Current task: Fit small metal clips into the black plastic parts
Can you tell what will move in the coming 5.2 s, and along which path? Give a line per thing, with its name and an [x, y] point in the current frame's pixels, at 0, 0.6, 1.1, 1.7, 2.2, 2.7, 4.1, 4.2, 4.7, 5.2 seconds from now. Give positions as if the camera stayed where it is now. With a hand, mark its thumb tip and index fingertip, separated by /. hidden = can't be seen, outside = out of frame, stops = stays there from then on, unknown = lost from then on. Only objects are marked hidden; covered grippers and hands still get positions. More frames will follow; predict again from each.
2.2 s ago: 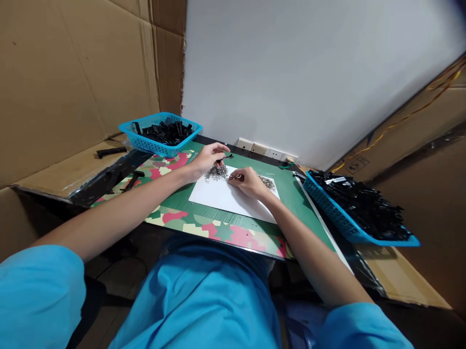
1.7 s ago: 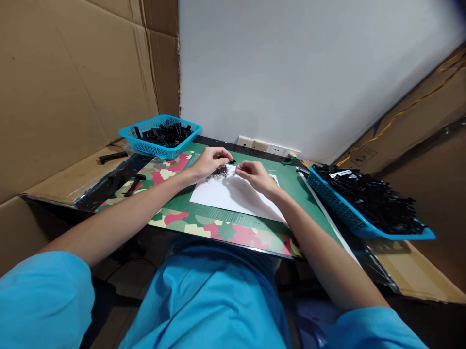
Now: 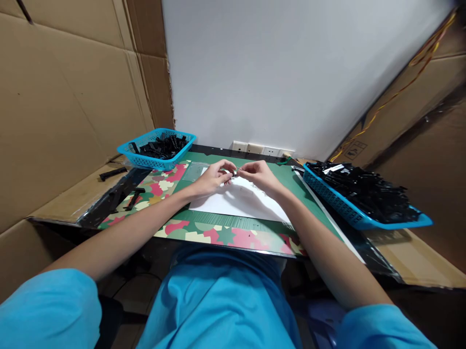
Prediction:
black plastic part: [232, 174] [236, 185] [234, 186] [233, 186] [232, 185] [233, 183] [235, 168] stops
left hand: [236, 174]/[236, 170] [235, 188]/[237, 183] [235, 189]/[236, 187] [235, 188]/[235, 186] [235, 187]/[233, 186] [232, 185]/[233, 183] [227, 176]/[230, 178] stops
right hand: [236, 171]/[240, 177] [240, 178]/[245, 184] [242, 184]/[239, 187] [239, 185]/[239, 190] [238, 186]/[237, 190] [240, 182]/[236, 185] [237, 178]/[235, 183] [237, 177]/[235, 183] [238, 176]/[233, 178] [237, 176]/[236, 177]

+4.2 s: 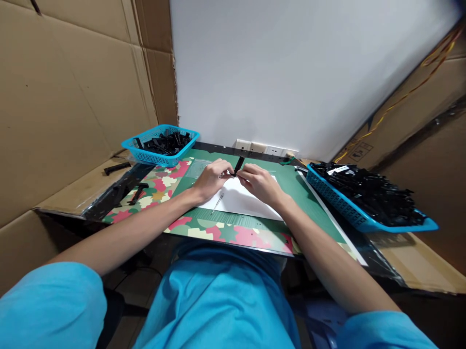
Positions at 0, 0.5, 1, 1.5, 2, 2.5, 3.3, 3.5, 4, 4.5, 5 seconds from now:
right hand: [241, 176]/[238, 181] [241, 174]/[237, 176] [240, 174]/[239, 175] [241, 174]/[239, 175] [241, 174]/[239, 175] [243, 182]/[241, 183] [242, 187]/[241, 188] [242, 183]/[242, 184] [241, 171]/[241, 171] stops

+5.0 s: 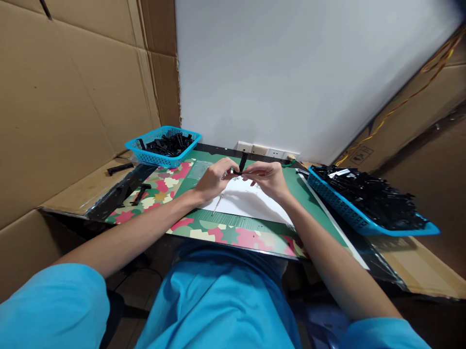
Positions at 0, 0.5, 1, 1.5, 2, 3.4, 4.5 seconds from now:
black plastic part: [242, 162] [244, 163] [243, 166] [243, 169] [245, 169] [236, 176] [235, 180]
left hand: [234, 173]/[238, 174] [235, 174]/[239, 174] [235, 175]/[237, 174] [243, 175]/[239, 170] [242, 176]/[242, 171] [233, 181]/[233, 178] [232, 184]/[233, 182]
right hand: [243, 174]/[243, 174] [244, 175]/[242, 176] [242, 176]/[241, 177] [245, 173]/[243, 171] [246, 172]/[245, 173] [252, 177]/[249, 178] [248, 185]/[236, 182]

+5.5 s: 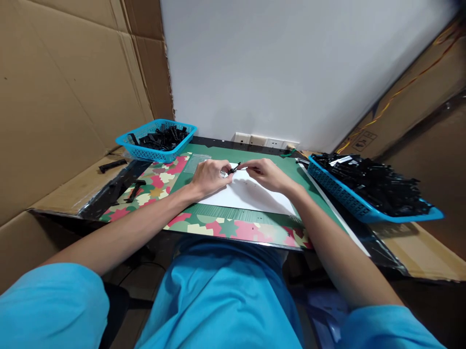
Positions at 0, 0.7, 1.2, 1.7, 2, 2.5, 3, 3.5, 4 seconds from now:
left hand: [231, 174]/[231, 171] [231, 173]/[231, 172] [231, 173]/[231, 174] [231, 172]/[232, 172] [230, 173]/[230, 175] [233, 178]/[234, 179] [233, 180]/[234, 180] stops
right hand: [250, 170]/[238, 170] [246, 174]/[234, 174] [246, 175]/[235, 178] [247, 174]/[233, 172] [244, 177]/[233, 180] [253, 169]/[241, 166] [240, 161]/[244, 164] [234, 163]/[242, 167] [238, 167]/[239, 169]

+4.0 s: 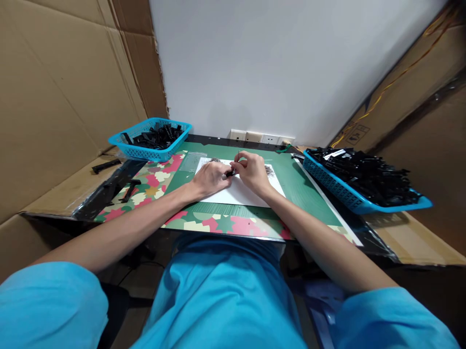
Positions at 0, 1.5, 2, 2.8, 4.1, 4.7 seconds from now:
black plastic part: [229, 173] [367, 136] [360, 139] hidden hidden hidden
black plastic part: hidden hidden hidden hidden [135, 130] [242, 139]
left hand: [228, 177]/[228, 179] [360, 137]/[361, 136] [377, 141]/[378, 146] [213, 124]/[214, 130] [143, 131]/[140, 136] [239, 128]/[236, 135]

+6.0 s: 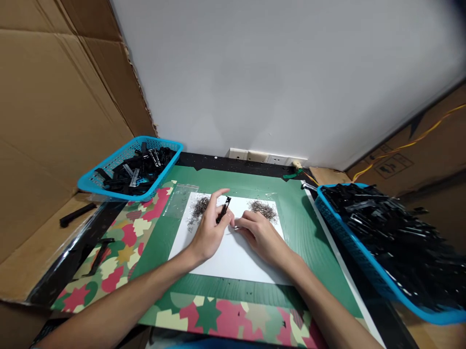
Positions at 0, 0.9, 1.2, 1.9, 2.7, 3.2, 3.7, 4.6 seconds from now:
black plastic part: [224, 209] [234, 213] [232, 216] [235, 213] [241, 225] stops
left hand: [235, 211]/[230, 189] [244, 216]/[245, 208] [244, 217]/[243, 207] [236, 218]/[243, 204] [238, 230]/[244, 232] [235, 230]/[244, 231] [236, 231]/[243, 231] [231, 231]/[240, 233]
right hand: [240, 226]/[233, 230] [248, 217]/[246, 221] [246, 218]/[244, 219] [255, 213]/[253, 216] [249, 223]/[249, 230] [249, 224]/[251, 231] [247, 224]/[246, 229] [247, 225]/[245, 229]

